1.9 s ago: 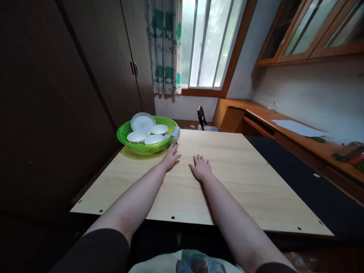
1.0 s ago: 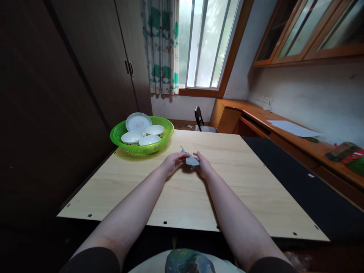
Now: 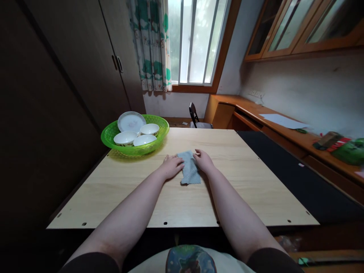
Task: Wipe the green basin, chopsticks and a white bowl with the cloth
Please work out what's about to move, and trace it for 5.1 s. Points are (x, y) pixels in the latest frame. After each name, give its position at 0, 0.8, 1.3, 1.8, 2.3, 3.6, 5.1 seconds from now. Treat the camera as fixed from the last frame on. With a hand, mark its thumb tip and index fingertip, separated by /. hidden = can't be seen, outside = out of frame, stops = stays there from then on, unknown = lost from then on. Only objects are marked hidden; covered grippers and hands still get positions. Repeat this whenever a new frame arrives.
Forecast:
grey-blue cloth: (189, 168) (186, 163) (184, 159) (188, 162) (188, 161) (190, 170) (186, 168)
left hand: (185, 166)/(186, 163) (182, 183)/(181, 175) (184, 171)/(184, 161) (181, 164)/(183, 156) (180, 158)/(182, 157) (187, 167)/(185, 165) (176, 160)/(177, 152)
right hand: (194, 154)/(195, 149) (195, 160)/(196, 163) (194, 167)/(192, 167) (194, 160)/(192, 160) (195, 157)/(195, 157) (195, 165)/(195, 162) (194, 164)/(194, 162)

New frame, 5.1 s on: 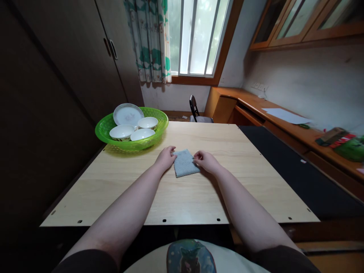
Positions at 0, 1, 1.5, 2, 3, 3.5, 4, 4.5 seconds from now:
grey-blue cloth: (185, 164) (184, 165) (186, 179) (190, 187) (189, 183) (194, 180) (188, 167) (188, 172)
left hand: (176, 155)/(176, 148) (181, 154)/(181, 148) (184, 166)/(187, 165) (187, 175)/(188, 174) (183, 169)/(184, 168) (187, 196)/(191, 184) (185, 160)/(185, 162) (184, 167)/(185, 162)
right hand: (194, 160)/(194, 158) (189, 164)/(189, 164) (196, 181)/(196, 180) (192, 167)/(194, 168) (192, 166)/(192, 167) (192, 166)/(195, 161) (192, 164)/(192, 165) (191, 170)/(192, 165)

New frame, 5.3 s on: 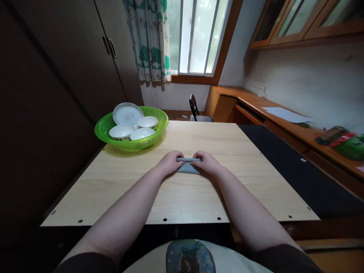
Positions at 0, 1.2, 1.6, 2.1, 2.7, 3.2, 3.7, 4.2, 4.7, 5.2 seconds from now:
grey-blue cloth: (188, 165) (190, 169) (191, 168) (190, 163) (220, 154) (233, 157) stops
green plastic basin: (131, 132) (131, 132) (131, 132) (131, 132) (131, 132) (131, 132) (138, 137) (168, 153) (177, 154) (177, 154)
white bowl with pink flowers: (142, 134) (142, 134) (142, 134) (142, 134) (142, 134) (142, 134) (148, 143) (170, 164) (181, 166) (179, 166)
white patterned bowl: (121, 133) (121, 133) (121, 133) (121, 133) (121, 133) (121, 133) (126, 139) (153, 149) (166, 150) (166, 150)
white patterned bowl: (147, 123) (147, 123) (147, 123) (147, 123) (147, 123) (147, 123) (155, 128) (184, 146) (195, 147) (195, 147)
white shallow plate: (128, 114) (128, 114) (128, 114) (128, 114) (128, 114) (128, 114) (135, 119) (167, 128) (175, 129) (175, 129)
pair of wooden chopsticks: hidden hidden hidden hidden hidden hidden hidden (169, 147) (174, 164) (174, 164)
left hand: (184, 161)/(184, 160) (186, 167)/(186, 154) (187, 160)/(187, 151) (186, 156)/(185, 148) (181, 154)/(181, 150) (156, 137)/(156, 137) (158, 144)/(159, 147) (176, 175)/(179, 179) (174, 171)/(177, 165) (168, 170)/(165, 164)
right hand: (192, 161)/(193, 160) (187, 164)/(188, 160) (189, 158)/(192, 163) (189, 157)/(191, 157) (223, 147)/(225, 149) (211, 145)/(211, 143) (213, 144)/(211, 144) (221, 141)/(215, 142) (223, 140)/(215, 147) (225, 140)/(217, 147)

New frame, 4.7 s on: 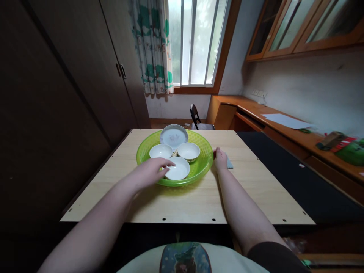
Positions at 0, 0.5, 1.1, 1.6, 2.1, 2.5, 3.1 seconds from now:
white bowl with pink flowers: (177, 169) (177, 169) (176, 157) (108, 159) (122, 170) (126, 165) (126, 165)
white patterned bowl: (161, 153) (161, 153) (161, 153) (161, 153) (161, 153) (161, 153) (168, 152)
left hand: (171, 173)/(174, 168) (167, 173)/(165, 168) (166, 161)/(163, 161) (102, 174)/(101, 176) (120, 183)/(119, 184) (129, 171)/(124, 160) (160, 160)/(159, 159)

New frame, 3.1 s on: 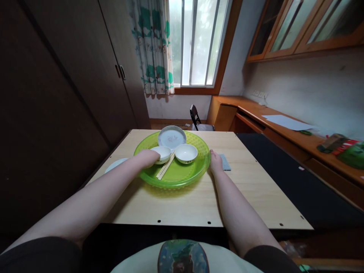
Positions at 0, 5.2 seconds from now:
white patterned bowl: (162, 155) (119, 175)

